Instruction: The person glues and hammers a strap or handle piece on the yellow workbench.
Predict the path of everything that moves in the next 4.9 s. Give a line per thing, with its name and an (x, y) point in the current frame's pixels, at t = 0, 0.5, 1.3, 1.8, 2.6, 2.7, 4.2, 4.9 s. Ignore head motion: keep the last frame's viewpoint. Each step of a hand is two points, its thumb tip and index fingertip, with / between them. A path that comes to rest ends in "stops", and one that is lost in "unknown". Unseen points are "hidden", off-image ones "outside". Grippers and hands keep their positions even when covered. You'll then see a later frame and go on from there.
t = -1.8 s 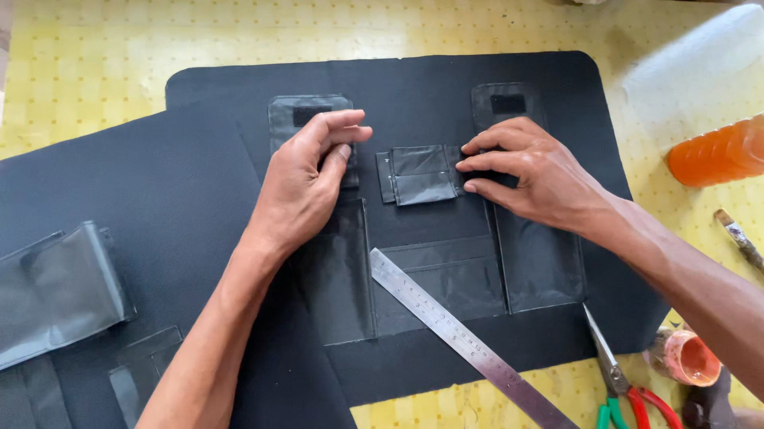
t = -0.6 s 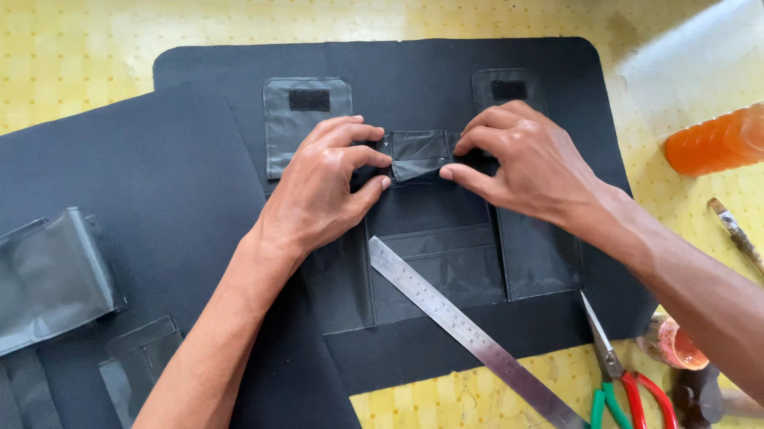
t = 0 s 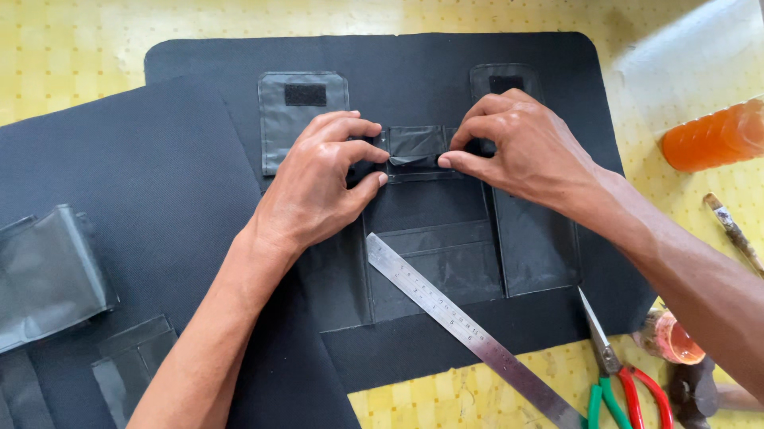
left hand: (380, 183)/(389, 165) (380, 184)/(389, 166) (376, 181)/(385, 163) (377, 181)/(386, 163) (365, 171)/(385, 164) (364, 170)/(385, 164) (309, 137)/(342, 87) (368, 168)/(398, 164)
right hand: (448, 164)/(454, 158) (445, 166)/(457, 155) (445, 163)/(452, 150) (446, 170)/(452, 150) (448, 178)/(453, 150) (447, 178)/(452, 150) (447, 180)/(449, 170) (484, 151)/(447, 173)

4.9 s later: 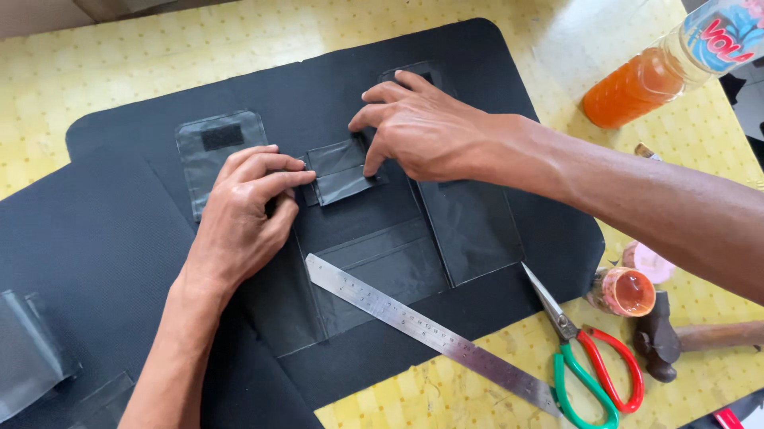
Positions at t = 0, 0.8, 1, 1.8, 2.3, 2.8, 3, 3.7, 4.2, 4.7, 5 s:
small black folded fabric pouch piece: (340, 170) (339, 170) (338, 170) (337, 171) (329, 161) (348, 170) (356, 166) (359, 166) (354, 162) (339, 160) (324, 170)
thin brass marking stick: hidden hidden hidden hidden hidden (638, 231) (638, 231) (624, 216) (644, 160) (437, 138) (399, 118)
left hand: (288, 195)/(315, 185) (294, 198)/(316, 184) (296, 198)/(316, 184) (295, 200)/(307, 174) (362, 187)/(359, 176) (350, 197)/(361, 182) (365, 203)/(380, 181) (351, 192)/(367, 178) (375, 187)/(361, 184) (375, 190)/(365, 183) (371, 183)/(360, 166)
right hand: (400, 153)/(373, 181) (414, 142)/(369, 179) (412, 143)/(370, 180) (397, 179)/(368, 180) (395, 184)/(370, 178) (562, 102)/(534, 78) outside (633, 222)/(638, 227) (661, 178)/(649, 178) (428, 150)/(404, 142) (401, 128)/(389, 116)

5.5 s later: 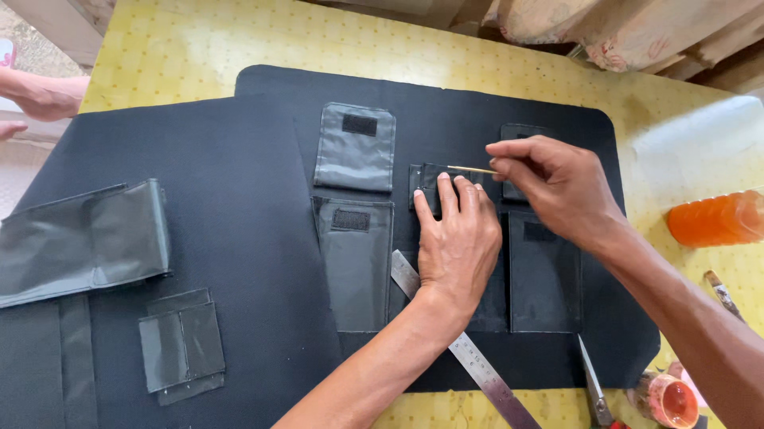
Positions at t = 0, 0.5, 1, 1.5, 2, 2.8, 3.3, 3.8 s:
small black folded fabric pouch piece: (439, 182) (441, 187) (443, 187) (432, 199) (427, 200) (430, 198) (441, 189) (443, 189)
thin brass marking stick: (476, 169) (437, 148) (437, 142) (409, 192) (405, 198) (406, 189) (411, 162) hidden
right hand: (499, 168)/(492, 157) (462, 148)/(440, 149) (452, 147)/(460, 146) (427, 188)/(429, 192) (425, 193)/(428, 196) (425, 180)/(428, 189) (429, 156)/(425, 157) (433, 163)/(426, 167)

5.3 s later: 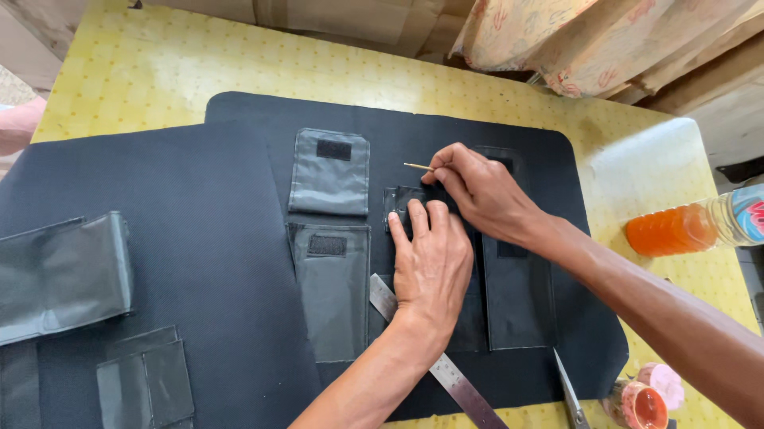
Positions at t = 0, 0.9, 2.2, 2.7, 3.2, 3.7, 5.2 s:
small black folded fabric pouch piece: (415, 205) (416, 205) (426, 206) (434, 208) (440, 206) (442, 205) (443, 212)
thin brass marking stick: (421, 167) (421, 176) (474, 187) (475, 194) (477, 225) (475, 210) (484, 230)
left hand: (448, 234)/(444, 235) (442, 227)/(437, 214) (459, 240)/(439, 205) (456, 237)/(450, 207) (443, 226)/(447, 209) (446, 228)/(446, 212) (420, 212)/(446, 200)
right hand: (437, 181)/(433, 176) (440, 181)/(436, 180) (492, 182)/(497, 185) (492, 190)/(500, 194) (493, 218)/(511, 235) (489, 204)/(506, 220) (495, 229)/(509, 234)

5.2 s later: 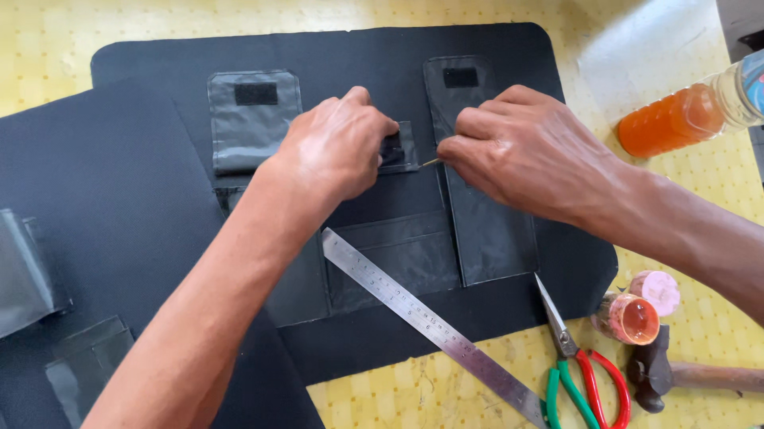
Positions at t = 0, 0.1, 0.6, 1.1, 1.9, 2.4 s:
small black folded fabric pouch piece: (392, 148) (387, 148) (386, 148) (375, 143) (389, 147) (383, 150)
thin brass marking stick: (431, 162) (424, 166) (405, 169) (355, 175) (415, 166) (620, 167)
left hand: (364, 153)/(396, 134) (368, 156)/(395, 133) (364, 156)/(397, 132) (364, 159)/(400, 141) (371, 163)/(399, 129) (361, 141)/(378, 112)
right hand: (443, 159)/(461, 162) (435, 161)/(453, 167) (412, 161)/(436, 169) (361, 163)/(386, 175) (432, 155)/(460, 172) (640, 179)/(635, 173)

